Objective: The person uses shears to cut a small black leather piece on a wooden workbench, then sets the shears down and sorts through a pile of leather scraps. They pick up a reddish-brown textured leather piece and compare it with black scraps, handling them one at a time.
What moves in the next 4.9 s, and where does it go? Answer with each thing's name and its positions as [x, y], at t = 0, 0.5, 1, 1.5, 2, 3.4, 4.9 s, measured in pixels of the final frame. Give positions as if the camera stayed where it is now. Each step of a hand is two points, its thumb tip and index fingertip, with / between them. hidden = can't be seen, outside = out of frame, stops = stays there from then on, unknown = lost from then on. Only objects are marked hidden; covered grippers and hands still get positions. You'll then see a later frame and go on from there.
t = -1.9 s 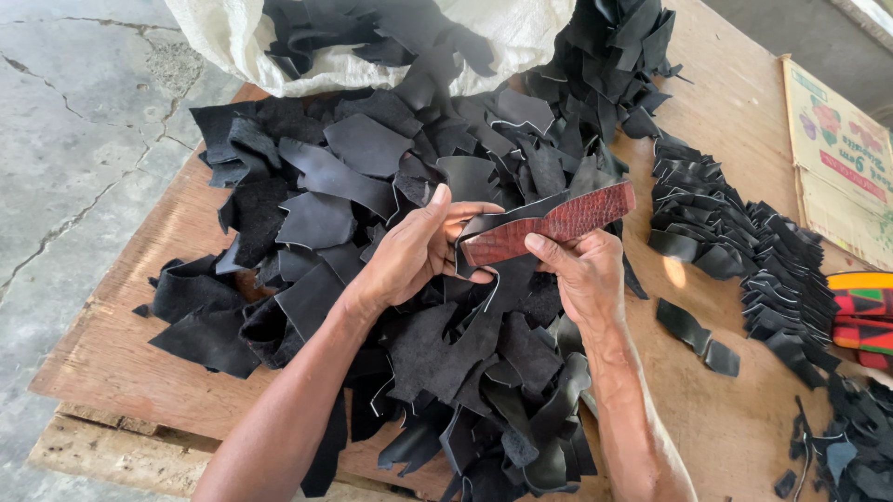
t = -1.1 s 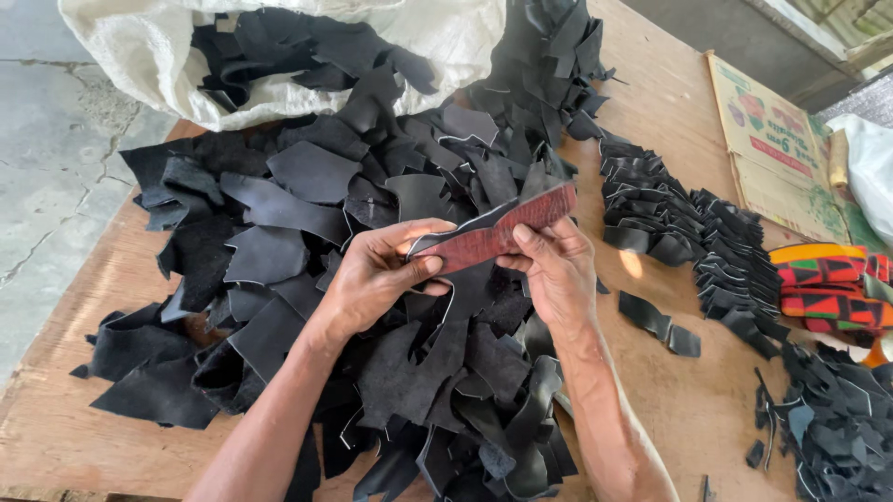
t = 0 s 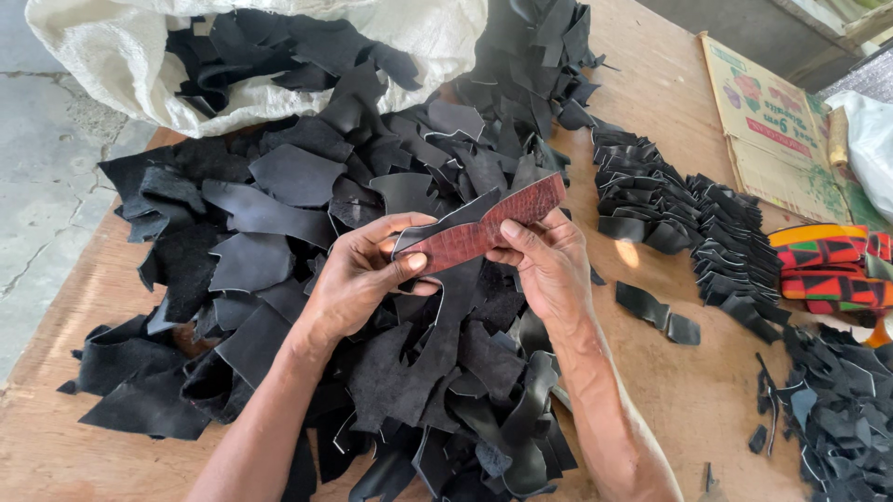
reddish-brown textured leather strip: [483, 230] [480, 229] [487, 229] [493, 228] [536, 253] [229, 179] [395, 281]
angular black leather scrap with a tail: [458, 276] [456, 276] [459, 275] [466, 278] [493, 302] [292, 242] [376, 332]
left hand: [424, 256]/[434, 221] [425, 255]/[436, 222] [392, 232]/[433, 216] [423, 281]/[441, 220] [473, 298]/[484, 278] [256, 252]/[258, 215] [350, 319]/[371, 275]
right hand: [512, 224]/[510, 211] [509, 224]/[494, 217] [471, 243]/[477, 232] [480, 243]/[483, 230] [499, 274]/[508, 265] [435, 436]/[436, 371] [486, 259]/[478, 241]

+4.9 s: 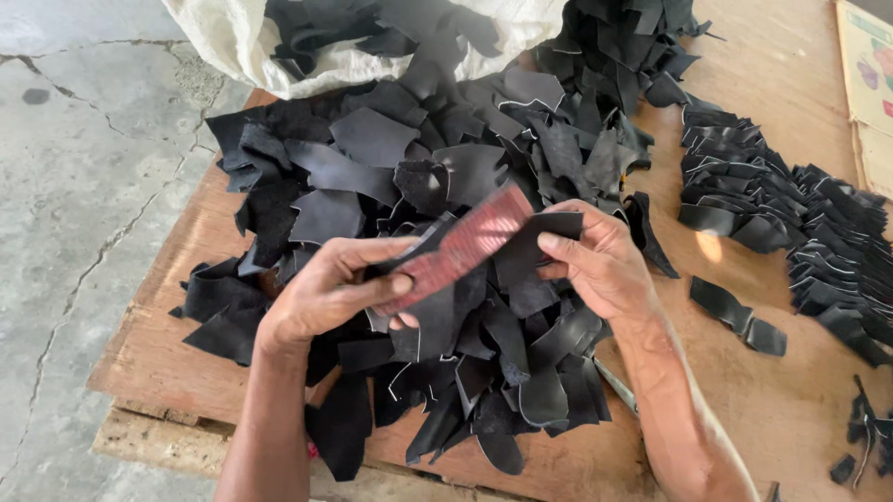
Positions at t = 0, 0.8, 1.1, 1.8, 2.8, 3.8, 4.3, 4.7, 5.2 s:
reddish-brown textured leather strip: [455, 251] [458, 259] [455, 260] [483, 307] [463, 265] [468, 265] [470, 270] [470, 274] [462, 263]
angular black leather scrap with a tail: [433, 298] [436, 306] [435, 310] [442, 353] [440, 318] [444, 317] [446, 322] [445, 327] [439, 321]
small black leather scrap: [533, 243] [505, 257] [505, 255] hidden hidden hidden hidden hidden hidden
broad polygonal black leather scrap: [373, 137] [373, 137] [373, 137] [373, 137] [500, 193] [508, 257] [510, 260] [507, 258] [524, 257]
left hand: [409, 282]/[431, 243] [420, 284]/[440, 244] [418, 285]/[438, 244] [422, 322]/[454, 286] [419, 293]/[443, 249] [428, 296]/[450, 255] [429, 298]/[450, 258] [428, 299]/[448, 260] [411, 296]/[434, 250]
right hand: [548, 238]/[542, 219] [549, 221]/[501, 213] [549, 230]/[507, 218] [523, 248]/[513, 213] [530, 214]/[522, 173] [512, 284]/[514, 232] [513, 290]/[513, 224] [518, 285]/[510, 222] [542, 270]/[531, 214]

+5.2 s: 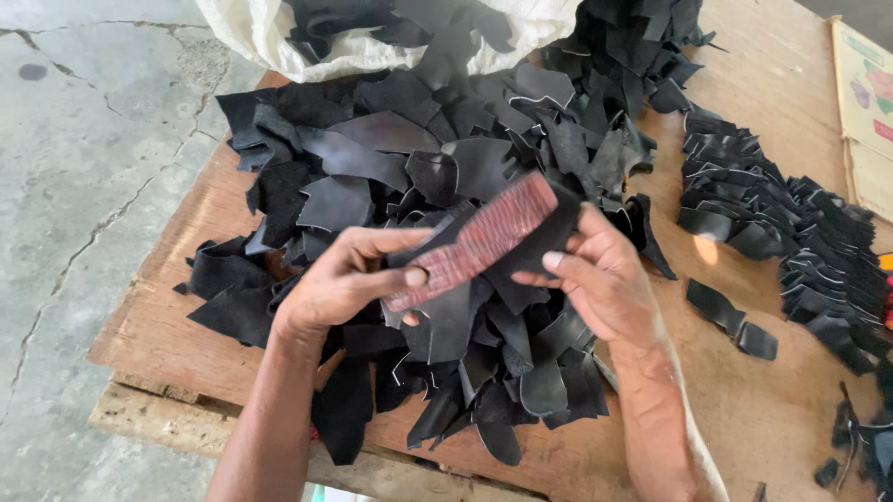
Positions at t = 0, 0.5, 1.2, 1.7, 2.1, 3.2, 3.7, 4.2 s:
reddish-brown textured leather strip: [472, 248] [215, 157] [358, 165] [219, 129] [236, 115] [436, 234] [451, 258] [454, 263]
angular black leather scrap with a tail: [446, 304] [275, 273] [363, 260] [280, 242] [292, 181] [410, 292] [419, 308] [420, 311]
curved smooth black leather scrap: [479, 167] [479, 167] [493, 174] [495, 180] [495, 180] hidden hidden hidden
notched black leather scrap: [335, 202] [335, 202] [335, 202] [335, 202] [335, 202] [509, 199] [497, 253] [498, 262]
left hand: [420, 278]/[444, 235] [260, 263]/[268, 198] [326, 232]/[349, 180] [247, 222]/[249, 162] [248, 182]/[239, 127] [385, 266]/[409, 223] [406, 280]/[428, 244] [409, 283]/[432, 250]
right hand: [550, 258]/[540, 204] [475, 218]/[464, 188] [528, 185]/[519, 162] [494, 219]/[496, 173] [404, 229]/[405, 212] [555, 183]/[505, 190] [560, 204]/[492, 210] [514, 270]/[493, 221]

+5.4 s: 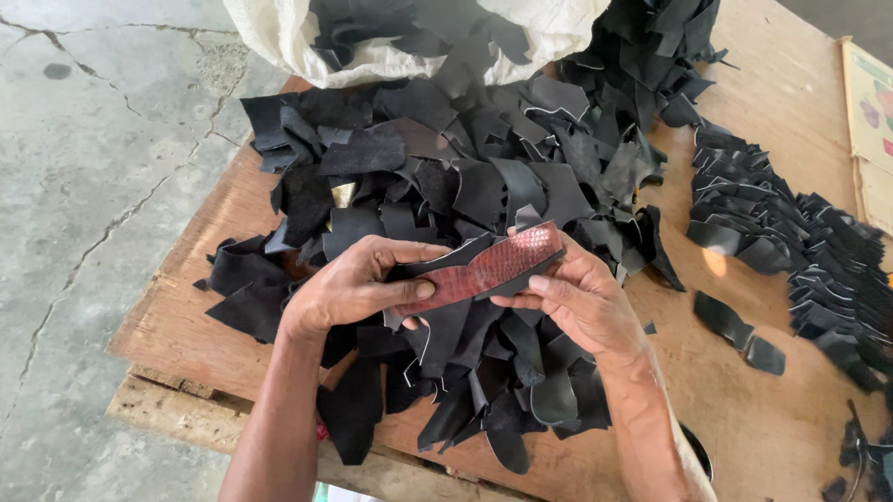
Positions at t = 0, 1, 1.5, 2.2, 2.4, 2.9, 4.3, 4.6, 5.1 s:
reddish-brown textured leather strip: [479, 272] [418, 180] [398, 168] [432, 198] [468, 231] [549, 307] [505, 277] [467, 263] [461, 260]
angular black leather scrap with a tail: [444, 318] [417, 268] [404, 258] [423, 276] [449, 301] [508, 351] [483, 346] [459, 345] [456, 343]
notched black leather scrap: [519, 272] [486, 203] [486, 203] [486, 203] [486, 203] [486, 203] hidden hidden hidden
large forked black leather scrap: hidden hidden [474, 302] [621, 232] [625, 271] [595, 326] [684, 253] [571, 168] [571, 168]
left hand: [435, 290]/[455, 255] [382, 238]/[394, 190] [366, 231]/[381, 183] [392, 248]/[406, 202] [419, 271]/[435, 225] [505, 325]/[524, 291] [457, 317]/[471, 268] [428, 311]/[443, 264] [423, 308]/[437, 264]
right hand: [537, 280]/[518, 231] [490, 343]/[461, 317] [474, 302]/[476, 303] [656, 260]/[671, 226] [652, 277]/[665, 228] [630, 320]/[626, 276] [686, 273]/[691, 246] [595, 320]/[615, 288] [628, 286]/[624, 265]

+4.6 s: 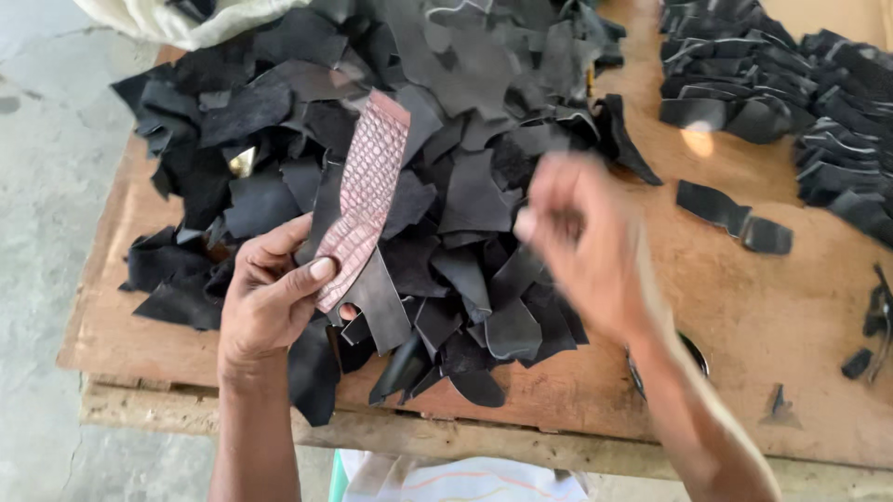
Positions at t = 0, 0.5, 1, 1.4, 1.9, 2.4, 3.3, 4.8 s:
reddish-brown textured leather strip: [363, 202] [355, 201] [293, 161] [303, 124] [313, 129] [270, 102] [286, 90] [400, 282]
angular black leather scrap with a tail: [374, 290] [370, 289] [337, 249] [351, 190] [354, 202] [335, 210] [326, 166] [362, 330]
handful of black leather scraps: hidden hidden hidden [454, 190] [477, 248] [494, 192] [459, 242] hidden
long curled black leather strip: hidden hidden hidden hidden [412, 186] [316, 189] [357, 182] [319, 150]
left hand: [328, 263]/[337, 210] [322, 261]/[331, 210] [284, 234]/[279, 185] [297, 180]/[293, 130] [302, 184]/[299, 135] [272, 192]/[266, 143] [281, 165]/[267, 119] [350, 298]/[379, 259]
right hand: [512, 234]/[532, 194] [545, 188]/[538, 164] [455, 289]/[429, 269] [454, 170]/[422, 137] [462, 322]/[454, 248] [505, 172]/[505, 140] [488, 185]/[434, 177] [512, 263]/[455, 219]

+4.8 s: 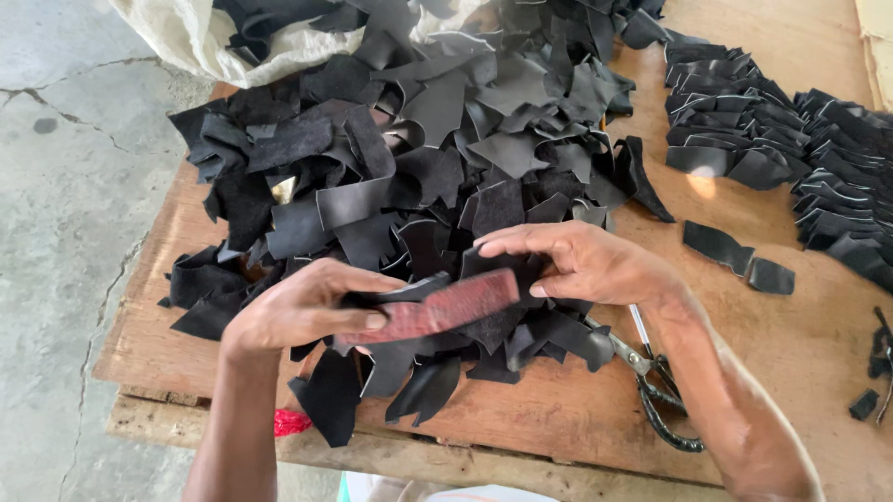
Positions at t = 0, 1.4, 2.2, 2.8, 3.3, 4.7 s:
reddish-brown textured leather strip: [430, 311] [517, 331] [507, 329] [509, 327] [501, 323] [460, 304]
angular black leather scrap with a tail: [392, 356] [471, 367] [458, 367] [461, 365] [456, 363] [424, 347]
elongated black leather scrap: [500, 286] [560, 325] [557, 309] [559, 304] [554, 330] [558, 297]
left hand: [383, 324]/[409, 289] [474, 339]/[510, 303] [467, 334]/[498, 297] [467, 334]/[498, 296] [460, 331]/[490, 292] [419, 318]/[449, 281]
right hand: [536, 296]/[484, 254] [544, 311]/[528, 298] [522, 290]/[520, 293] [520, 288]/[523, 298] [515, 309]/[517, 301] [559, 306]/[517, 270]

